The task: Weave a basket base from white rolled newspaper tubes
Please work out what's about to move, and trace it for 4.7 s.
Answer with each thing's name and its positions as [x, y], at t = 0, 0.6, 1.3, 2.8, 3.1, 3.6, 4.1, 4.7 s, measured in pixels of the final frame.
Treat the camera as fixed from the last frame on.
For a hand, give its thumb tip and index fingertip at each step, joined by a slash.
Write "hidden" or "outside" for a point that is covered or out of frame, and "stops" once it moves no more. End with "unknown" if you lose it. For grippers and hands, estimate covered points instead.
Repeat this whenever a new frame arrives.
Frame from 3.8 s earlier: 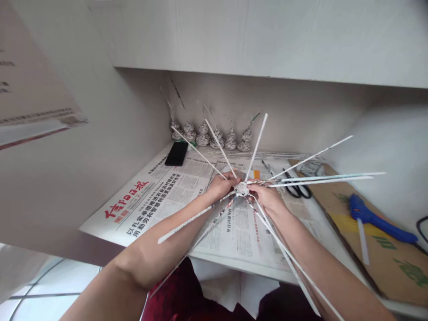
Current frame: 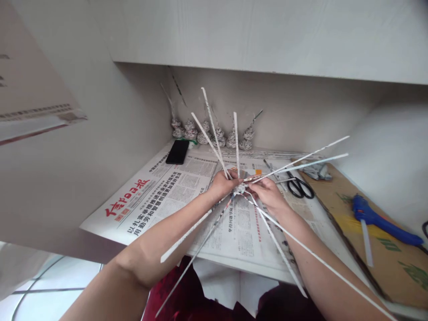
woven newspaper-tube basket base: [239, 189] [240, 191] [239, 178] [251, 190] [250, 187] stops
left hand: [245, 181]/[238, 181] [243, 183]/[237, 183] [238, 170]/[233, 173] [252, 183]/[246, 181] [249, 181]/[245, 179] stops
right hand: [246, 184]/[247, 180] [247, 187]/[246, 188] [237, 181]/[237, 185] [246, 178]/[249, 184] [248, 178]/[250, 179] [248, 177]/[250, 181] [250, 176]/[255, 179] [247, 179]/[249, 180]

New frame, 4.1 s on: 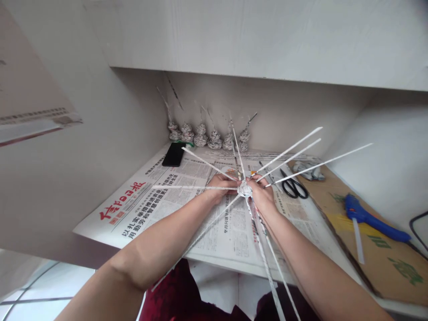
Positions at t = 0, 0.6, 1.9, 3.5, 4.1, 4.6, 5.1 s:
right hand: [245, 177]/[250, 180] [242, 180]/[244, 181] [240, 184]/[247, 184] [241, 180]/[245, 190] [242, 183]/[244, 184] [240, 181]/[243, 185] [242, 178]/[247, 188]

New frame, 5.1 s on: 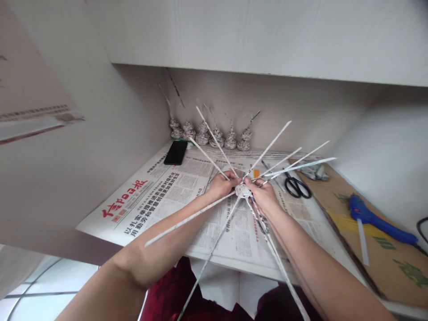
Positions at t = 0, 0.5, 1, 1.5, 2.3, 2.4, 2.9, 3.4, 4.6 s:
right hand: [244, 177]/[249, 187] [246, 175]/[251, 183] [245, 178]/[246, 172] [243, 181]/[247, 183] [244, 178]/[246, 178] stops

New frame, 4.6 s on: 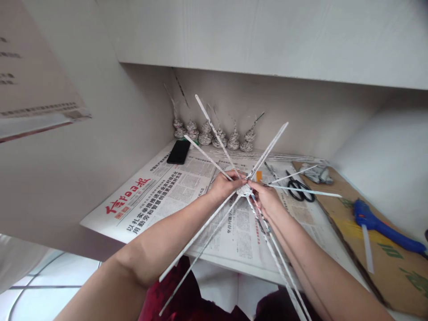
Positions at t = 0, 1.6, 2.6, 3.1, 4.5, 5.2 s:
woven newspaper-tube basket base: [245, 190] [244, 190] [243, 190] [242, 188] [237, 187] [225, 174]
left hand: [250, 182]/[247, 179] [248, 183]/[248, 180] [247, 179]/[238, 183] [246, 179]/[240, 184] [244, 181]/[238, 180] [232, 167]/[230, 168]
right hand: [246, 180]/[250, 186] [246, 184]/[248, 184] [245, 184]/[248, 184] [245, 183]/[248, 184] [247, 179]/[251, 182] [239, 188]/[237, 188]

